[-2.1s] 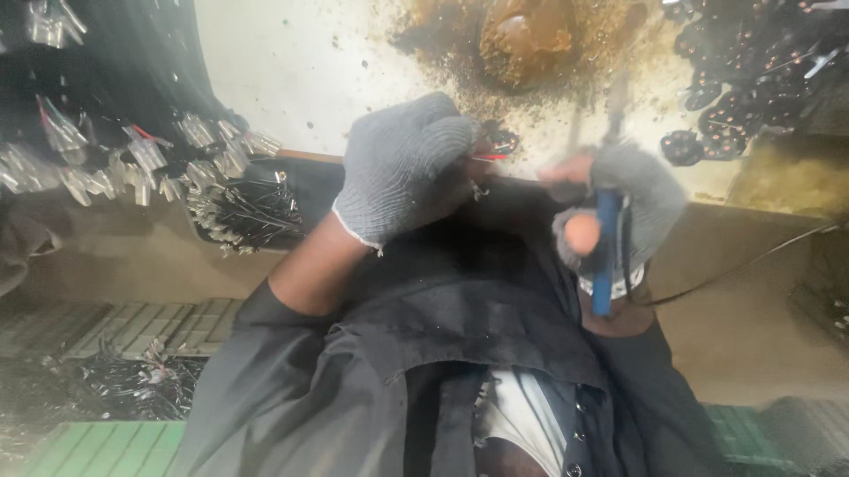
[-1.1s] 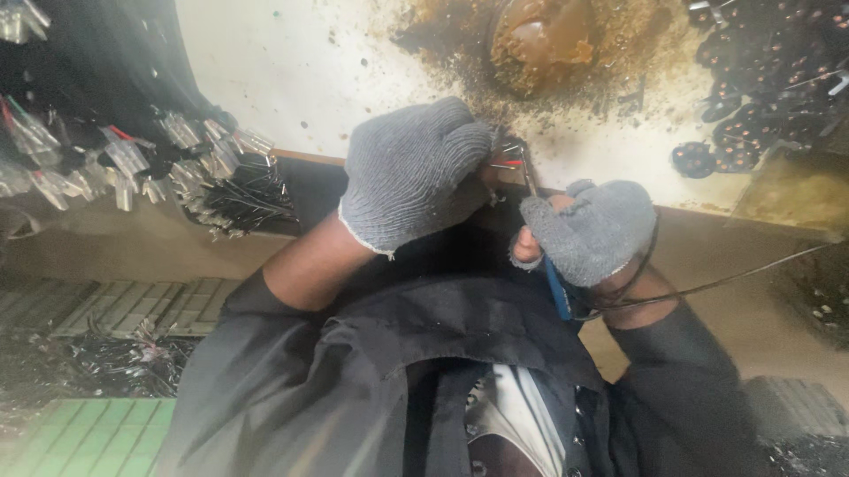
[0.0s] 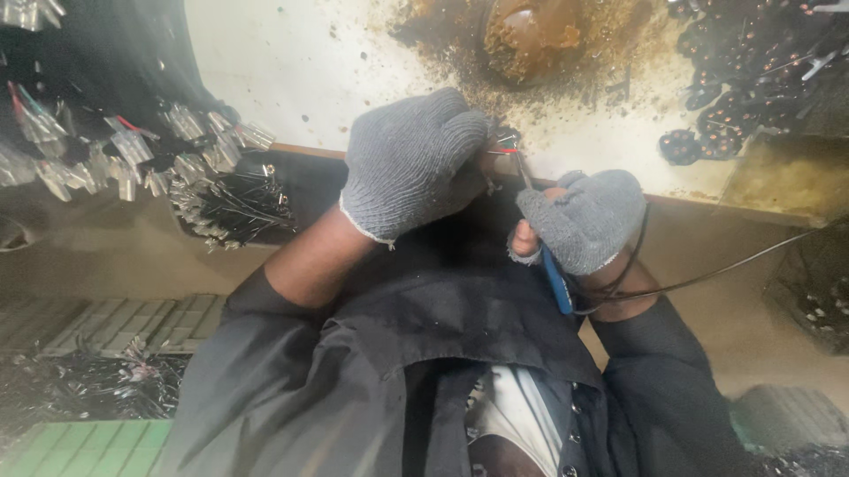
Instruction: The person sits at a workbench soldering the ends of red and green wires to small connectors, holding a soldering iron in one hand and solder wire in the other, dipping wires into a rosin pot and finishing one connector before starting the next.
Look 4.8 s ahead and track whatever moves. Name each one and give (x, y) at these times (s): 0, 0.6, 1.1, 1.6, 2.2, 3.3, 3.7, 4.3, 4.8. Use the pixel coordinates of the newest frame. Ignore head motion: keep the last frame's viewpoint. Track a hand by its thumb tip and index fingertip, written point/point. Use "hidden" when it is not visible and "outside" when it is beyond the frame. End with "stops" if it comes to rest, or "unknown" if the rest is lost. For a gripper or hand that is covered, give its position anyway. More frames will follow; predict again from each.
blue-handled soldering iron: (541, 233) (563, 213) (607, 198) (601, 162) (606, 187) (658, 183) (651, 173) (650, 178) (639, 210)
black cable with red and green leads: (488, 150) (491, 149) (492, 148) (483, 154) (483, 167) (419, 60) (436, 66) (426, 76) (478, 222)
small round black connector: (505, 139) (505, 139) (505, 139) (508, 138) (517, 134) (482, 36) outside (458, 0) (541, 180)
left hand: (478, 160)/(475, 144) (486, 160)/(475, 145) (484, 150)/(479, 142) (489, 168)/(489, 133) (497, 177)/(490, 160) (450, 83)/(433, 75) (469, 69)/(452, 67) (456, 88)/(443, 84) (514, 258)/(497, 245)
right hand: (528, 214)/(531, 218) (527, 196)/(542, 171) (550, 193)/(559, 178) (521, 148)/(529, 131) (525, 198)/(544, 185) (553, 175)/(568, 175) (570, 132)/(583, 142) (556, 143)/(570, 156) (522, 209)/(555, 173)

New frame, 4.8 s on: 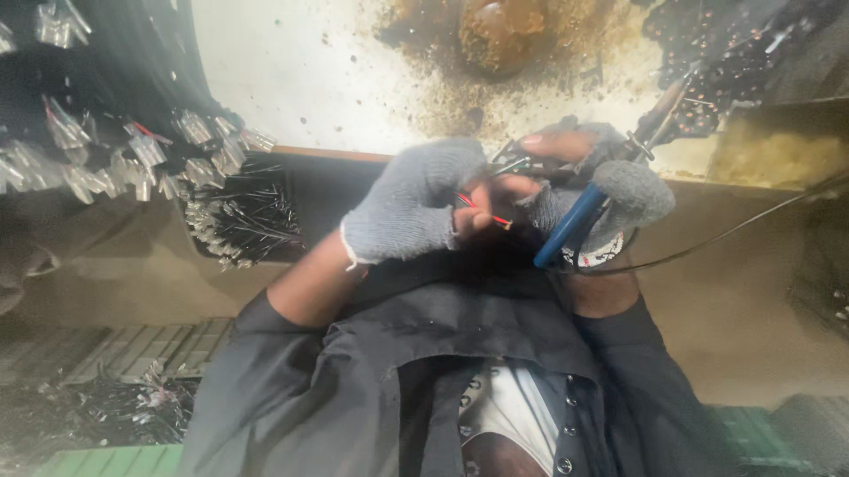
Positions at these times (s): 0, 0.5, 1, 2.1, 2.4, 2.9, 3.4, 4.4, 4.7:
blue-handled soldering iron: (612, 172) (558, 154) (558, 143) (537, 209) (540, 217) (551, 214) (542, 220) (600, 194) (757, 169)
black cable with red and green leads: (462, 193) (467, 136) (480, 126) (487, 125) (487, 127) (489, 130) (488, 132) stops
small round black connector: (520, 154) (487, 129) (490, 123) (497, 129) stops
left hand: (496, 224)/(482, 216) (466, 140)/(456, 145) (479, 138)/(466, 137) (476, 141)/(468, 127) (482, 136)/(474, 125) (485, 129)/(476, 125) (481, 134)/(477, 127) (490, 137)/(477, 132) (490, 138)/(479, 136)
right hand: (503, 180)/(531, 144) (490, 138)/(506, 114) (504, 136)/(509, 109) (519, 201)/(524, 188) (520, 201)/(520, 190) (518, 206)/(528, 184) (515, 195)/(520, 193) (529, 214)/(549, 174) (689, 127)/(753, 120)

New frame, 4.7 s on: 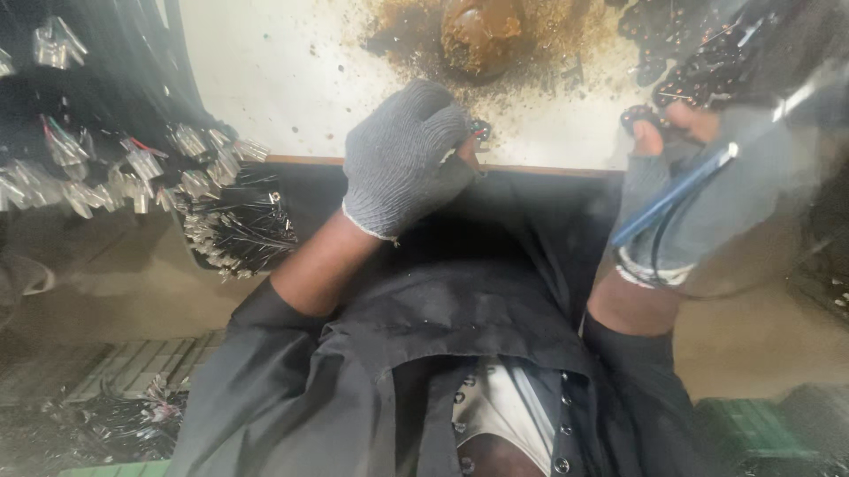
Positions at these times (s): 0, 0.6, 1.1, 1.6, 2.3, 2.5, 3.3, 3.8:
blue-handled soldering iron: (727, 154) (621, 156) (561, 145) (538, 132) (526, 152) (574, 160) (584, 159) (563, 205)
black cable with red and green leads: (471, 135) (470, 134) (399, 178) hidden hidden hidden hidden hidden
small round black connector: (479, 129) (479, 129) (449, 139) hidden hidden hidden hidden hidden
black cable with red and green leads: hidden hidden hidden hidden hidden (220, 211) (482, 185) (470, 175)
small round black connector: (639, 121) (497, 120) stops
left hand: (472, 136)/(461, 134) (472, 132)/(464, 125) (389, 208)/(386, 173) (508, 44)/(512, 17) (138, 17)/(120, 12) (225, 96)/(208, 72) (473, 192)/(465, 172) (470, 184)/(464, 149)
right hand: (662, 117)/(721, 107) (537, 143)/(582, 128) (514, 147)/(529, 140) (508, 136)/(520, 123) (474, 134)/(491, 136) (502, 145)/(527, 127) (489, 178)/(503, 167) (493, 189)/(504, 183)

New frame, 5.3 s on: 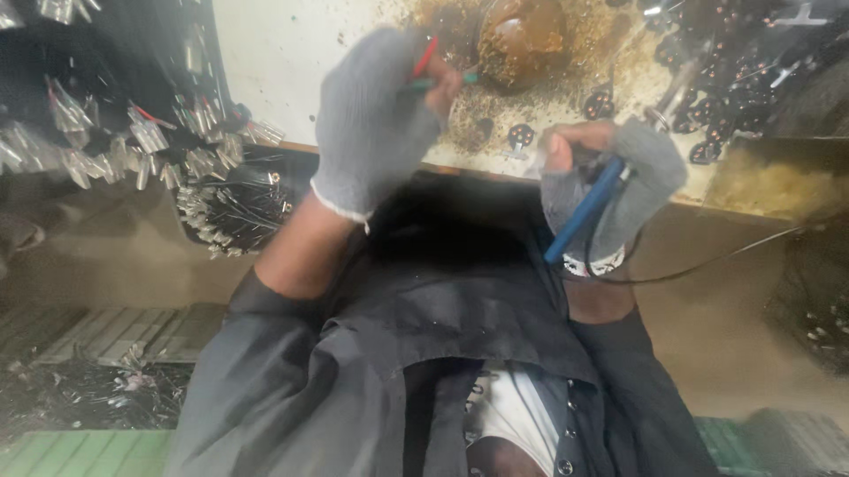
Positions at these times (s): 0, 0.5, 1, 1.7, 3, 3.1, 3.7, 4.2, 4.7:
blue-handled soldering iron: (621, 159) (560, 161) (559, 164) (555, 226) (545, 235) (531, 228) (533, 228) (598, 194) (580, 157)
black cable with red and green leads: (411, 82) (415, 65) (424, 142) (477, 151) stops
small round black connector: (521, 136) (521, 136) (498, 143) stops
left hand: (456, 85)/(439, 79) (459, 67)/(446, 61) (467, 142)/(454, 139) (475, 158)/(472, 143) (481, 163)/(471, 144) (480, 164)/(471, 145) (478, 171)/(475, 140) (486, 150)/(472, 141) (481, 153)/(487, 139)
right hand: (557, 136)/(564, 143) (533, 138)/(529, 116) (481, 150)/(523, 133) (521, 214)/(532, 201) (530, 208)/(535, 207) (532, 201)/(524, 221) (515, 209)/(520, 215) (541, 200)/(548, 187) (510, 164)/(516, 146)

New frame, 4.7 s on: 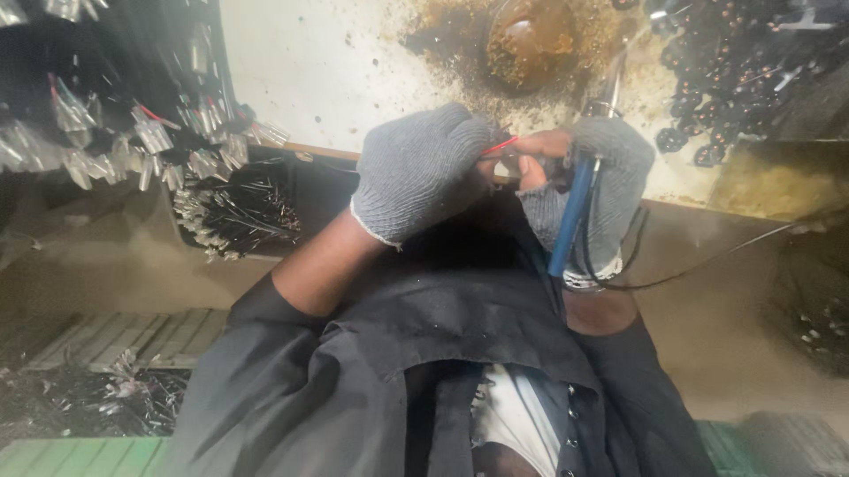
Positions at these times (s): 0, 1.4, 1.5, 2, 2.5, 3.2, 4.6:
blue-handled soldering iron: (589, 159) (603, 180) (605, 184) (600, 188) (593, 204) (623, 156) (595, 194)
black cable with red and green leads: (490, 151) (497, 180) (496, 182) (492, 186) (485, 190) (437, 37) (470, 198)
small round black connector: (505, 147) (519, 151) (516, 152) (515, 151) (504, 131) outside (513, 160)
left hand: (489, 155)/(495, 140) (493, 192)/(501, 174) (493, 194)/(497, 174) (490, 200)/(494, 175) (499, 204)/(481, 188) (470, 50)/(457, 46) (499, 245)/(484, 223)
right hand: (517, 165)/(524, 147) (516, 182)/(531, 184) (517, 190)/(570, 165) (521, 196)/(535, 187) (506, 188)/(528, 181) (539, 137)/(550, 141) (508, 173)/(530, 159)

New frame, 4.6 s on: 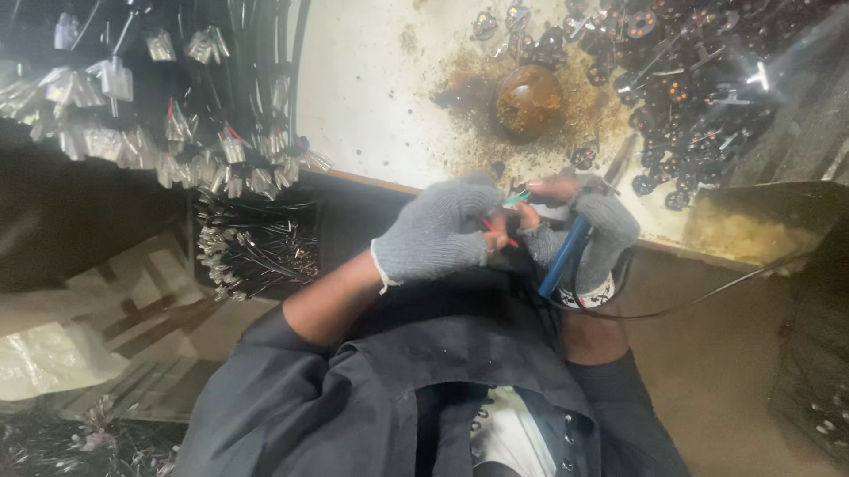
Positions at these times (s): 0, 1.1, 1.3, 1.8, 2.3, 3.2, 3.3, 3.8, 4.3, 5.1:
blue-handled soldering iron: (586, 216) (552, 213) (555, 216) (543, 252) (536, 271) (539, 274) (539, 272) (548, 257) (658, 201) (559, 193)
black cable with red and green leads: (486, 217) (496, 186) (495, 186) stops
small round black connector: (520, 193) (501, 174) stops
small round black connector: (584, 156) (584, 156) (584, 156) (584, 156) (584, 156) (584, 156) (584, 156) (584, 156) (584, 156) (556, 168)
left hand: (508, 254)/(495, 241) (502, 191)/(492, 182) (495, 188)/(487, 183) (495, 188)/(484, 177) (488, 194)/(486, 176) (488, 189)/(486, 175) (490, 187)/(489, 174) (491, 186)/(489, 172) (491, 182)/(491, 175) (489, 178)/(484, 178)
right hand: (516, 198)/(534, 188) (500, 191)/(515, 184) (513, 217)/(529, 196) (519, 246)/(526, 232) (518, 252)/(522, 247) (523, 247)/(524, 250) (523, 245)/(523, 250) (528, 238)/(534, 237) (592, 200)/(608, 195) (532, 191)/(535, 176)

